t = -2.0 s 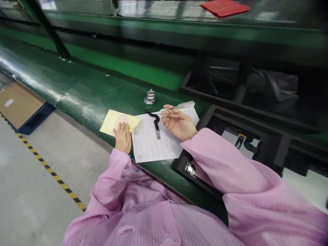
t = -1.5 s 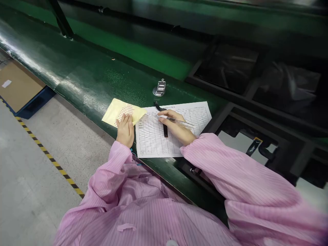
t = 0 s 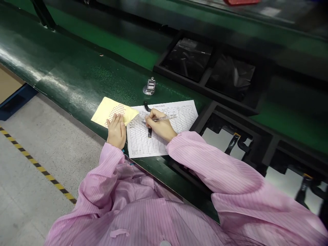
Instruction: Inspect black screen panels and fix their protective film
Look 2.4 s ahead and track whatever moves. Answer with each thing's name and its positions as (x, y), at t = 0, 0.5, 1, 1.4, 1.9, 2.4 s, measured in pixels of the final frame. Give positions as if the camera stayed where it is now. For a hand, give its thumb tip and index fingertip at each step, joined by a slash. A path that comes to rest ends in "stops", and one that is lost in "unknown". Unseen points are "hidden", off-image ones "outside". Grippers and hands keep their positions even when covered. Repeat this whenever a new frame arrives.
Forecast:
metal tally counter: (150, 86) (150, 86) (150, 86) (150, 86) (145, 78) (146, 82)
left hand: (121, 122)/(123, 116) (121, 122)/(123, 115) (145, 126)/(134, 111) (192, 149)/(198, 141) (146, 83)/(147, 68) (149, 84)/(148, 68)
right hand: (144, 117)/(150, 121) (151, 110)/(151, 110) (179, 137)/(178, 127) (214, 146)/(241, 146) (227, 146)/(245, 147) (228, 147)/(244, 147)

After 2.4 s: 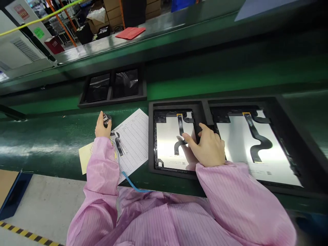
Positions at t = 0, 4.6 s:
black screen panel with silver back: (175, 139) (163, 133)
left hand: (108, 120)/(101, 110) (157, 156)/(162, 143)
right hand: (183, 132)/(199, 124) (162, 166)/(155, 132)

